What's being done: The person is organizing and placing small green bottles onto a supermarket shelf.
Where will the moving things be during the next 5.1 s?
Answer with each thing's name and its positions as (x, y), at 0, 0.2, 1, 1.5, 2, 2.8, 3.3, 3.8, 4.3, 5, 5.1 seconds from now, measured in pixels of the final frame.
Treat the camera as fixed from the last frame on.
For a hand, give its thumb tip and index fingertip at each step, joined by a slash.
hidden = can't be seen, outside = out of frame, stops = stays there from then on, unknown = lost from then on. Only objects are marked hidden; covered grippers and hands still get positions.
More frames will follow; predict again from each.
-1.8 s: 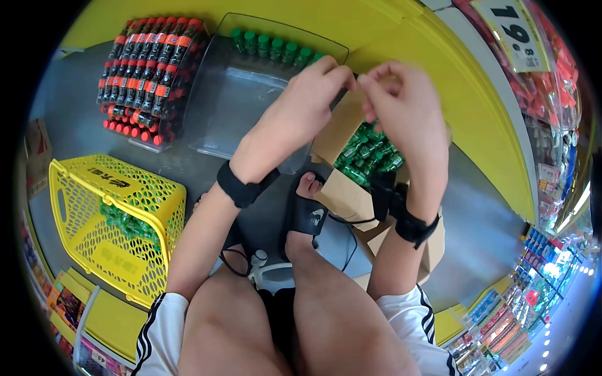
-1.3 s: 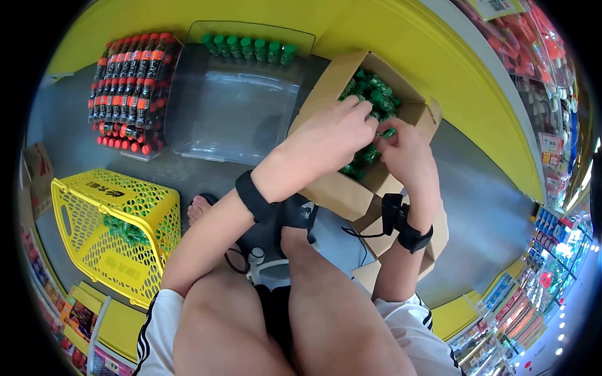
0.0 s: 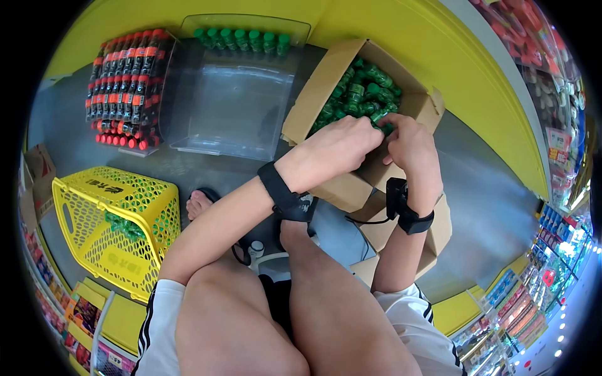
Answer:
small green bottle: (387, 129) (381, 127) (339, 112) (252, 96) (200, 63) (195, 54) (202, 52) stops
left hand: (364, 148)/(371, 143) (361, 143)/(367, 136) (314, 117)/(317, 108) (256, 102)/(259, 79) (215, 90)/(205, 80) (237, 67)/(214, 47) (223, 75)/(210, 54) (220, 73)/(208, 53) (253, 67)/(250, 51) (269, 75)/(263, 48) (270, 76)/(264, 49)
right hand: (394, 141)/(383, 127) (392, 141)/(379, 124) (350, 120)/(351, 100) (263, 100)/(269, 81) (201, 60)/(201, 48) (194, 51)/(194, 40) (231, 63)/(238, 53) (277, 45)/(284, 41) (287, 40)/(291, 36) (289, 36)/(295, 35) (285, 40)/(293, 36)

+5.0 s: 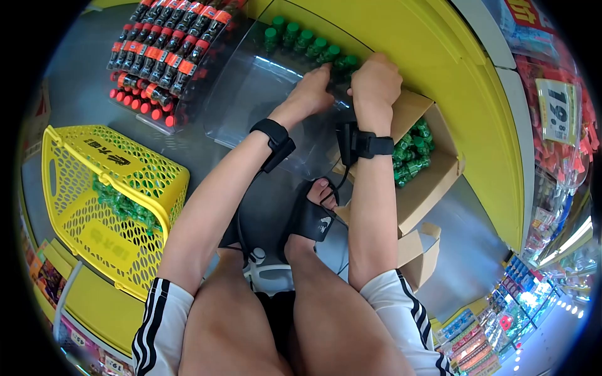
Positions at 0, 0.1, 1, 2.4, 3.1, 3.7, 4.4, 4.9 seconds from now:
left hand: (327, 93)/(327, 63) (327, 94)/(327, 63) (326, 91)/(329, 71) (322, 80)/(318, 59) (317, 82)/(313, 59) (306, 71)/(295, 48) (321, 72)/(303, 47) (301, 71)/(292, 48)
right hand: (363, 66)/(367, 66) (359, 67)/(365, 66) (354, 60)/(359, 50) (336, 52)/(340, 44) (322, 48)/(327, 38) (309, 43)/(313, 30) (310, 42)/(317, 32) (304, 34)/(309, 24)

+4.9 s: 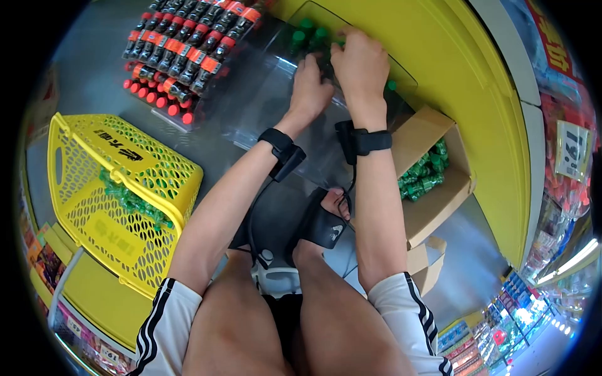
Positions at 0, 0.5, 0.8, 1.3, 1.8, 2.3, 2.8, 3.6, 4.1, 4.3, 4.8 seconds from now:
left hand: (329, 80)/(320, 55) (328, 73)/(314, 39) (319, 81)/(314, 42) (325, 80)/(320, 44) (324, 78)/(312, 48) (331, 70)/(312, 45) (337, 73)/(308, 45) (335, 72)/(309, 44) (331, 70)/(299, 46) (329, 68)/(293, 42) (330, 70)/(288, 46)
right hand: (337, 44)/(342, 34) (327, 38)/(332, 29) (325, 37)/(330, 28) (332, 37)/(339, 33) (319, 31)/(319, 27) (320, 32)/(322, 32) (319, 34)/(323, 33) (304, 34)/(310, 31) (301, 32)/(310, 29) (302, 32)/(311, 30) (308, 41)/(308, 31)

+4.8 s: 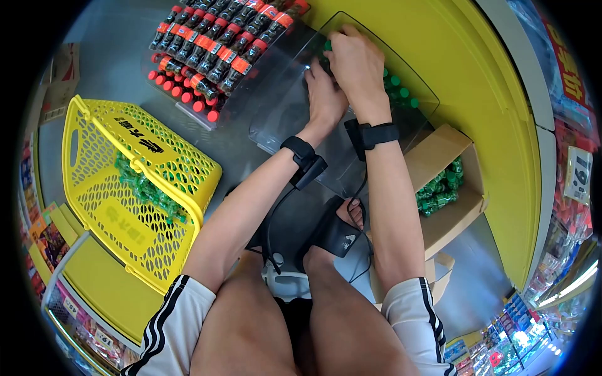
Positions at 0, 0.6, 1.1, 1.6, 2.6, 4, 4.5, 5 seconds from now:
left hand: (354, 80)/(314, 52) (344, 80)/(319, 56) (354, 83)/(345, 61) (360, 93)/(351, 68) (402, 151)/(406, 129) (425, 217)/(422, 214) (424, 219)/(421, 215) (414, 217)/(427, 209)
right hand: (334, 49)/(334, 39) (344, 47)/(348, 31) (378, 97)/(379, 89) (377, 101)/(380, 90) (369, 107)/(366, 93) (453, 207)/(451, 191) (457, 208)/(454, 196) (453, 215)/(456, 203)

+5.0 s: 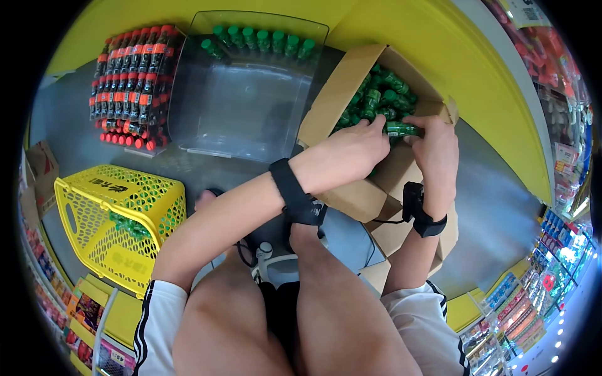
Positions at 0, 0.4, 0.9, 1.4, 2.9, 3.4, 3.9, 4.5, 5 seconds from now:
small green bottle: (401, 130) (382, 137) (279, 98) (237, 86) (229, 46) (229, 45) (228, 44) (226, 44) (221, 44)
left hand: (359, 153)/(373, 140) (349, 141)/(351, 130) (262, 89)/(259, 71) (242, 94)/(234, 88) (239, 54)/(227, 51) (236, 54)/(218, 51) (234, 61)/(212, 53) (231, 67)/(211, 54) (241, 67)/(232, 58)
right hand: (412, 136)/(410, 120) (386, 148)/(388, 128) (269, 129)/(289, 121) (244, 104)/(254, 84) (215, 44)/(220, 31) (222, 48)/(230, 34) (220, 42)/(227, 29) (221, 43)/(226, 30) (214, 46)/(220, 30)

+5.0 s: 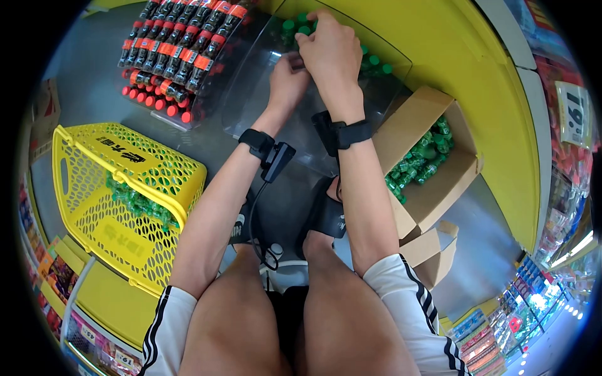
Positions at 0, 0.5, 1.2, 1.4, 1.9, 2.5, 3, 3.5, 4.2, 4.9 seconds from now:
small green bottle: hidden hidden hidden hidden (414, 173) (419, 177) (418, 167) (416, 167) (349, 117) (311, 58)
left hand: (310, 65)/(298, 52) (323, 90)/(316, 71) (392, 145)/(399, 141) (408, 161)/(413, 156) (393, 157)/(397, 153) (406, 166)/(421, 163) (415, 170)/(428, 161) (401, 155)/(413, 148) (324, 117)/(334, 95) (311, 72)/(305, 57)
right hand: (299, 35)/(311, 22) (261, 72)/(266, 60) (420, 191)/(424, 187) (429, 192)/(435, 185) (403, 176)/(410, 159) (404, 178)/(413, 163) (405, 178)/(410, 163) (417, 173)/(423, 162) (357, 129)/(371, 122) (309, 53)/(320, 54)

